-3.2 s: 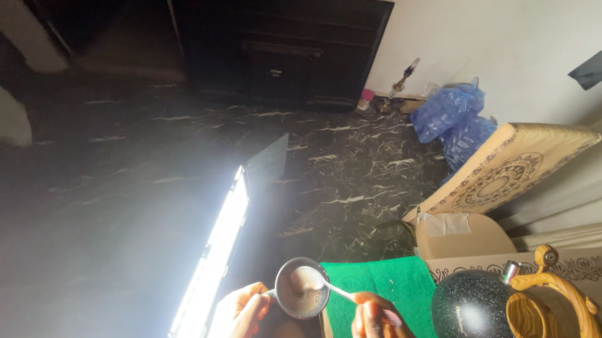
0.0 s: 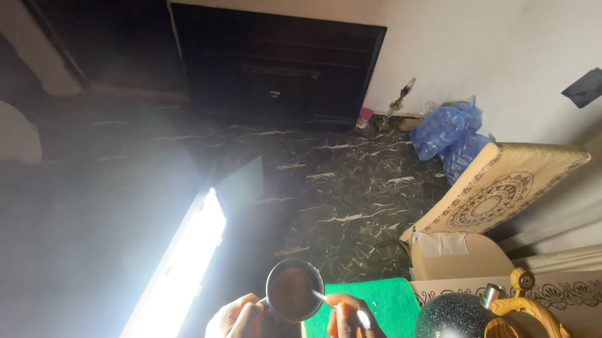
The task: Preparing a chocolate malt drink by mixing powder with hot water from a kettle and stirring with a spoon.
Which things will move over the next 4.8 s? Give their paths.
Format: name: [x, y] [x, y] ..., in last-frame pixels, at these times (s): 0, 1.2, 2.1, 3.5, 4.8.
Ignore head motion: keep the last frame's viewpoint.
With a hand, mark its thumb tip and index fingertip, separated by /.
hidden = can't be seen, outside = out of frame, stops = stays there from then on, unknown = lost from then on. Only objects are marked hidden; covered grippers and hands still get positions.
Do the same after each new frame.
dark gray mug: [294, 290] [295, 250] [293, 249] [301, 259] [306, 264]
silver spoon: [329, 301] [319, 263] [316, 267] [313, 261] [325, 263]
left hand: [255, 302]/[259, 313] [264, 267]/[266, 286] [260, 266]/[264, 285] [267, 272]/[271, 291] [272, 275]/[273, 294]
right hand: [338, 311]/[331, 306] [331, 258]/[316, 259] [310, 270]/[302, 262] [307, 263]/[301, 259] [321, 265]/[316, 261]

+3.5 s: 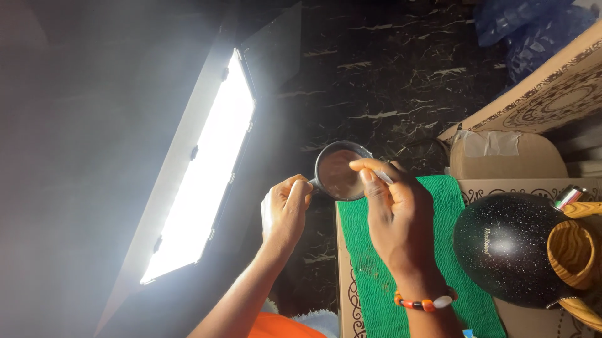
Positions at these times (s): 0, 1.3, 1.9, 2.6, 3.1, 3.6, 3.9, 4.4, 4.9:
dark gray mug: [344, 171] [349, 177] [349, 178] [350, 178] [353, 178] [353, 178] [351, 177] [351, 180] [358, 183]
silver spoon: [373, 171] [384, 175] [364, 197] [380, 189] [378, 190] [381, 182] [365, 179] [377, 178] [388, 177]
left hand: [303, 182]/[306, 203] [309, 186]/[308, 206] [308, 187]/[307, 208] [309, 188]/[306, 208] [311, 188]/[307, 208] [312, 190]/[308, 210] [311, 190]/[310, 209] [311, 189]/[310, 210] [316, 190]/[314, 209]
right hand: [366, 173]/[355, 168] [380, 177]/[371, 172] [367, 200]/[356, 194] [374, 191]/[364, 188] [369, 190]/[361, 187] [370, 180]/[365, 180] [362, 176]/[356, 174] [369, 177]/[361, 177] [383, 177]/[375, 179]

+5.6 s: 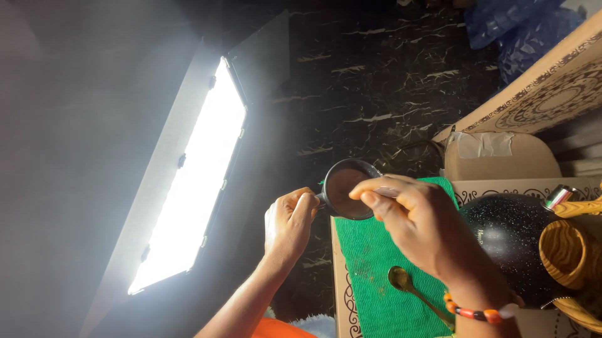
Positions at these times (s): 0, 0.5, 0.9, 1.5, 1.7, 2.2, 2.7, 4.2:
silver spoon: [371, 191] [388, 187] [384, 192] [379, 184] [372, 201] [382, 203] [385, 195] [370, 194]
right hand: [367, 190]/[357, 187] [378, 188]/[370, 192] [372, 192]/[363, 192] [375, 189]/[366, 184] [369, 203]/[358, 197] [375, 204]/[364, 203] [377, 199]/[368, 196] [367, 193]/[356, 192]

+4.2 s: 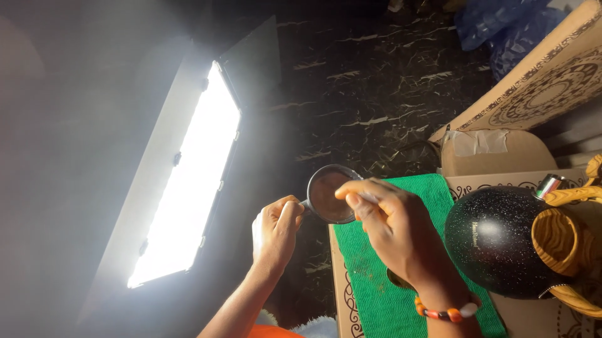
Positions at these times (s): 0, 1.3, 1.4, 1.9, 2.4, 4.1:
silver spoon: [358, 194] [364, 192] [359, 204] [362, 210] [372, 209] [382, 204]
right hand: [355, 193]/[345, 192] [366, 194]/[352, 191] [365, 206]/[349, 203] [362, 211]/[350, 210] [372, 208]/[358, 210] [411, 304]/[416, 282]

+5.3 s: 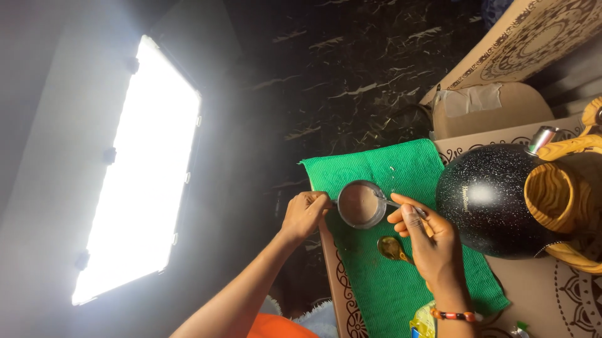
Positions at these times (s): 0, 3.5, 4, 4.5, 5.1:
dark gray mug: [361, 204] [342, 234] [342, 234] [342, 234] [375, 230]
silver spoon: [397, 205] [346, 247] [346, 247] [378, 236] [402, 238]
left hand: [326, 198]/[323, 214] [318, 223]/[321, 221] [314, 241]/[315, 228] [343, 211]/[344, 207] [344, 218]/[341, 222]

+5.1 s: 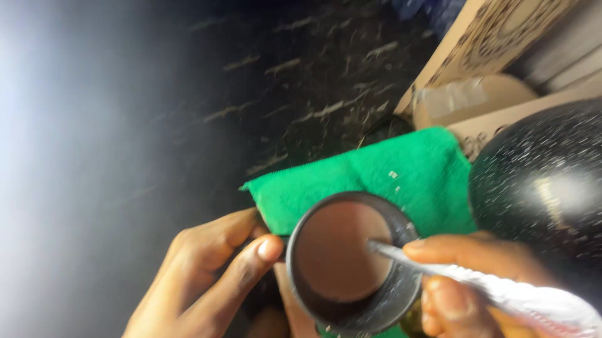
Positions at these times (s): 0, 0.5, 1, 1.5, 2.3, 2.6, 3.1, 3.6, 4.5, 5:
dark gray mug: [354, 263] [356, 240] [370, 224] [356, 236] [315, 214] [268, 207] [259, 214] [257, 209] [244, 203] [240, 210]
silver spoon: [442, 269] [456, 251] [576, 241] outside [392, 307] [272, 239] [220, 216] [225, 202] [235, 212] [225, 210]
left hand: [271, 242]/[275, 255] [294, 220]/[280, 234] [304, 226]/[295, 243] [295, 237]/[293, 249] [244, 242]/[260, 259] [206, 240]/[222, 255] [191, 244]/[208, 267] [190, 239]/[212, 253] [194, 220]/[211, 244] [195, 222]/[209, 246]
right hand: [440, 285]/[424, 251] [466, 285]/[439, 257] [502, 237]/[478, 220] [538, 286]/[486, 260] [420, 258]/[400, 241] [289, 229]/[281, 215] [247, 199]/[250, 194] [236, 195]/[243, 189] [241, 193]/[241, 203] [216, 205]/[225, 206]

